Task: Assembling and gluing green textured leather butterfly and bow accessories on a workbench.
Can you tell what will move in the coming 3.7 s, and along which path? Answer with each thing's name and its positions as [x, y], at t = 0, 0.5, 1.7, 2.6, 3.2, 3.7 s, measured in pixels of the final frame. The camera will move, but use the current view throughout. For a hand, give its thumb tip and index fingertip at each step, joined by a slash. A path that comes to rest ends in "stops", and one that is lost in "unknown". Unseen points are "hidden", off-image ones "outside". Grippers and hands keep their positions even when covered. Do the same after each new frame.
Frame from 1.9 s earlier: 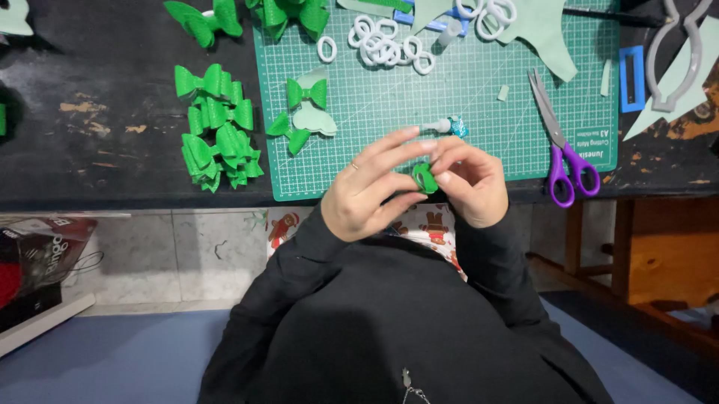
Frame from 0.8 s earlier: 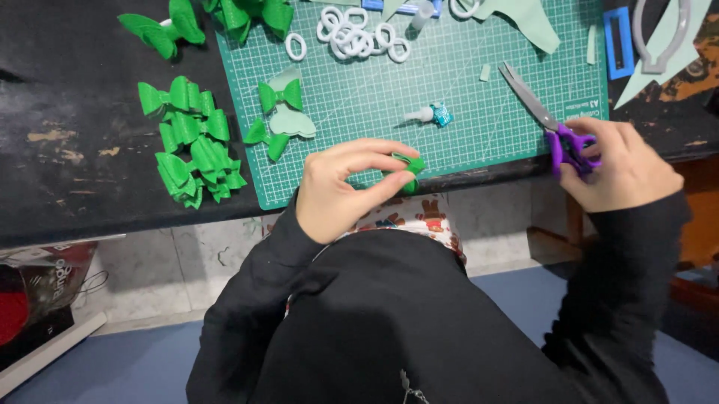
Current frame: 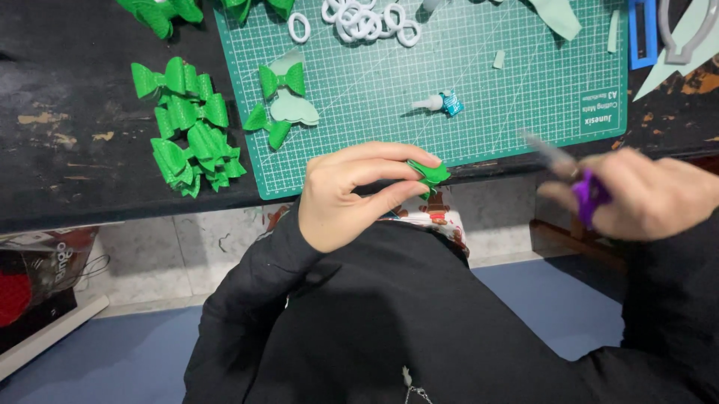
green butterfly bow hair tie: [430, 176] [433, 181] [436, 186] [444, 188] [448, 185] [445, 180]
purple-handled scissors: [573, 175] [542, 202] [546, 203] [538, 208] [537, 209] [582, 141]
left hand: [416, 189]/[422, 178] [422, 190]/[427, 181] [428, 195]/[432, 186] [433, 197]/[437, 188] [435, 197]/[444, 186] [432, 191]/[440, 181]
right hand: [560, 201]/[587, 180] [554, 223]/[574, 192] [585, 215]/[567, 188] [530, 235]/[569, 199] [528, 241]/[561, 204] [573, 192]/[591, 170]

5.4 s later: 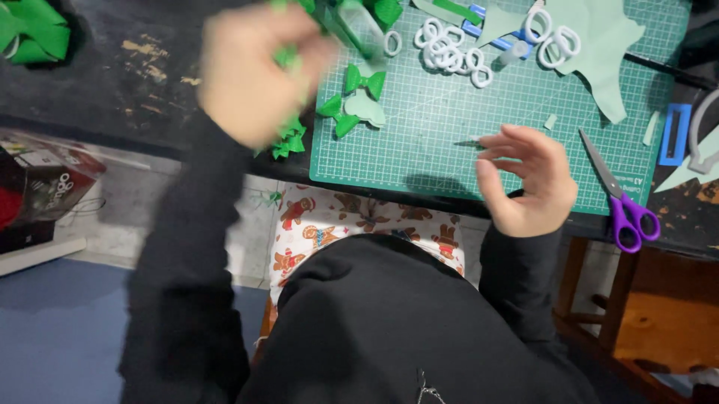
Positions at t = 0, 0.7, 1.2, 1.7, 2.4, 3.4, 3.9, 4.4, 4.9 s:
green butterfly bow hair tie: [343, 25] [319, 22] [303, 21] stops
small teal glue tube: [497, 140] [497, 140] [497, 140] [493, 147] [523, 152] [483, 166] [483, 165] [500, 162] [516, 159]
green leather butterfly cutout: hidden hidden hidden hidden [397, 112] [438, 124] [438, 124] [438, 124] [442, 133]
green leather butterfly cutout: [363, 104] [363, 104] [363, 104] [363, 104] [395, 115] hidden hidden hidden [441, 114]
right hand: [477, 164]/[505, 133] [542, 163]/[559, 153] [509, 145]/[520, 120] [493, 160]/[499, 137] [528, 158]/[535, 145] [492, 173]/[501, 158] [493, 169]/[497, 153] [510, 159]/[511, 155] [532, 157]/[531, 154]

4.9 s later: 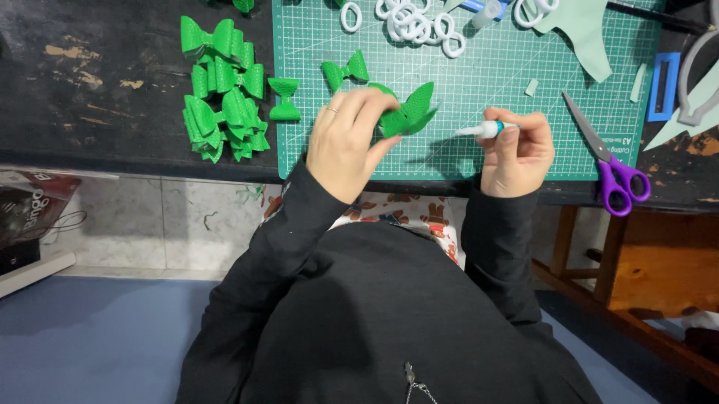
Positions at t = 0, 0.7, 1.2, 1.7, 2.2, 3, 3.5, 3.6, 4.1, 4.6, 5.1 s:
small teal glue tube: [492, 129] [478, 136] [449, 138] [450, 141] [445, 149] [448, 146] [452, 146] [453, 145] [454, 144] [451, 133] [448, 130]
green leather butterfly cutout: [402, 114] [412, 135] [412, 136] [414, 136] [433, 121] [433, 121] [433, 121] [433, 121] [423, 128] [415, 133] [416, 130]
left hand: [392, 138]/[389, 102] [398, 177]/[402, 143] [396, 181]/[403, 144] [400, 185]/[405, 144] [435, 159]/[439, 134] [441, 153]/[442, 130] [445, 153]/[446, 129] [444, 154]/[446, 130] [447, 153]/[448, 129] [400, 181]/[397, 136] [403, 180]/[405, 140]
right hand: [508, 126]/[507, 122] [495, 133]/[499, 129] [460, 134]/[468, 133] [463, 136]/[470, 138] [453, 153]/[463, 144] [454, 147]/[460, 139] [460, 144]/[466, 138] [462, 142]/[467, 138] [465, 141]/[471, 134] [464, 127]/[466, 124] [459, 124]/[461, 122]

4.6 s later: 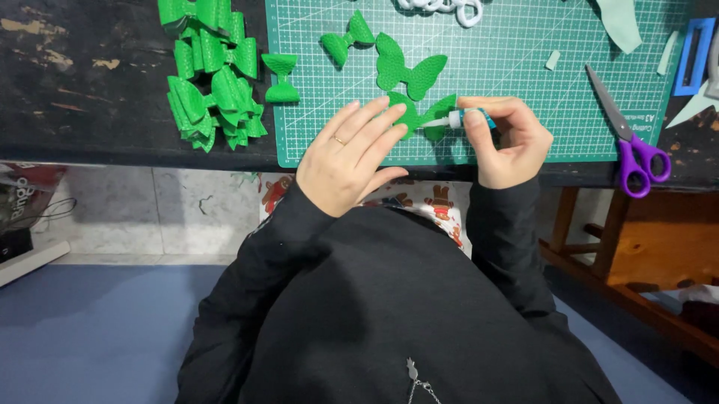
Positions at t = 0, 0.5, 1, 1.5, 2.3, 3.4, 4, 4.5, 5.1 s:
small teal glue tube: [458, 118] [454, 115] [458, 118] [458, 119] [461, 120] [458, 123] [518, 85] [526, 85] [532, 82]
small green leather bow: [347, 39] [347, 39] [347, 39] [347, 39] [347, 39] [347, 39] [347, 39] [349, 45] [418, 89]
left hand: [403, 171]/[400, 123] [406, 170]/[408, 127] [406, 169]/[408, 126] [406, 169]/[408, 126] [406, 169]/[409, 127] [405, 169]/[407, 128] [402, 171]/[406, 129] [362, 78]/[336, 21] [393, 112]/[396, 64]
right hand: [471, 112]/[474, 107] [466, 108]/[469, 106] [470, 111]/[475, 106] [470, 112]/[477, 107] [472, 114]/[479, 113] [468, 118]/[476, 116] [533, 81]/[531, 71] [553, 77]/[560, 59] [457, 109]/[479, 81]

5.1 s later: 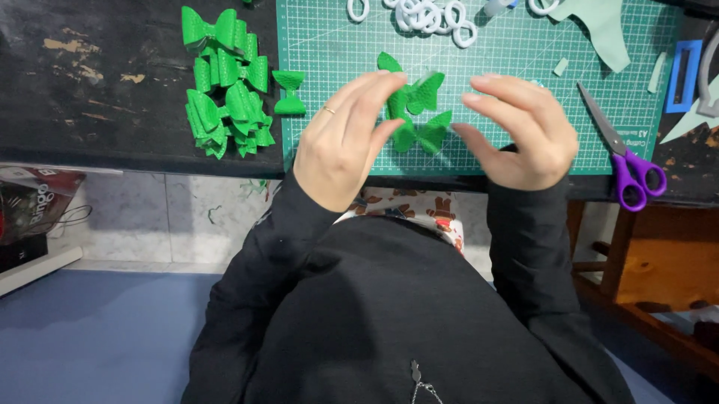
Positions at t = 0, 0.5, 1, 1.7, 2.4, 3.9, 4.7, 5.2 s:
small green leather bow: [411, 94] [434, 115] [421, 133] stops
left hand: [394, 120]/[395, 75] [417, 126]/[422, 87] [413, 155]/[418, 115] [405, 150]/[411, 129] [399, 150]/[408, 129] [394, 153]/[407, 132] [383, 159]/[409, 128] [385, 159]/[410, 130]
right hand: [454, 119]/[473, 92] [450, 125]/[458, 101] [438, 148]/[449, 121] [437, 148]/[437, 131] [436, 148]/[433, 130] [433, 152]/[428, 134] [439, 150]/[432, 130] [439, 150]/[432, 130]

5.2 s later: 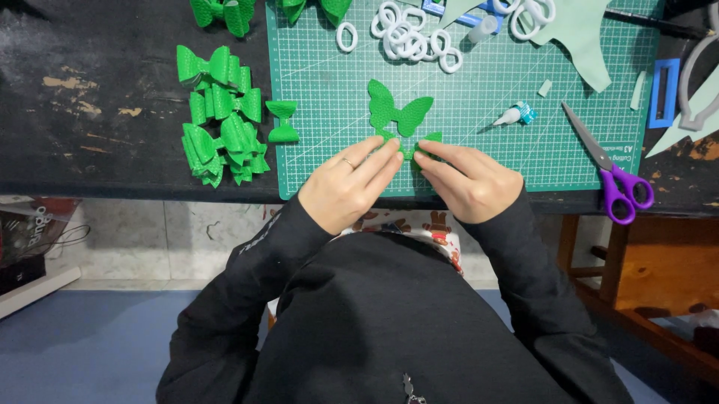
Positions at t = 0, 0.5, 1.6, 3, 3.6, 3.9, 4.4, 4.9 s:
left hand: [376, 180]/[398, 153] [394, 184]/[406, 153] [391, 193]/[403, 149] [388, 196]/[402, 150] [383, 195]/[401, 151] [383, 196]/[398, 153] stops
right hand: [428, 170]/[420, 152] [429, 175]/[419, 154] [421, 188]/[416, 151] [414, 183]/[417, 159] [414, 187]/[416, 157] [415, 185]/[414, 156] [409, 194]/[415, 162] [408, 197]/[413, 160]

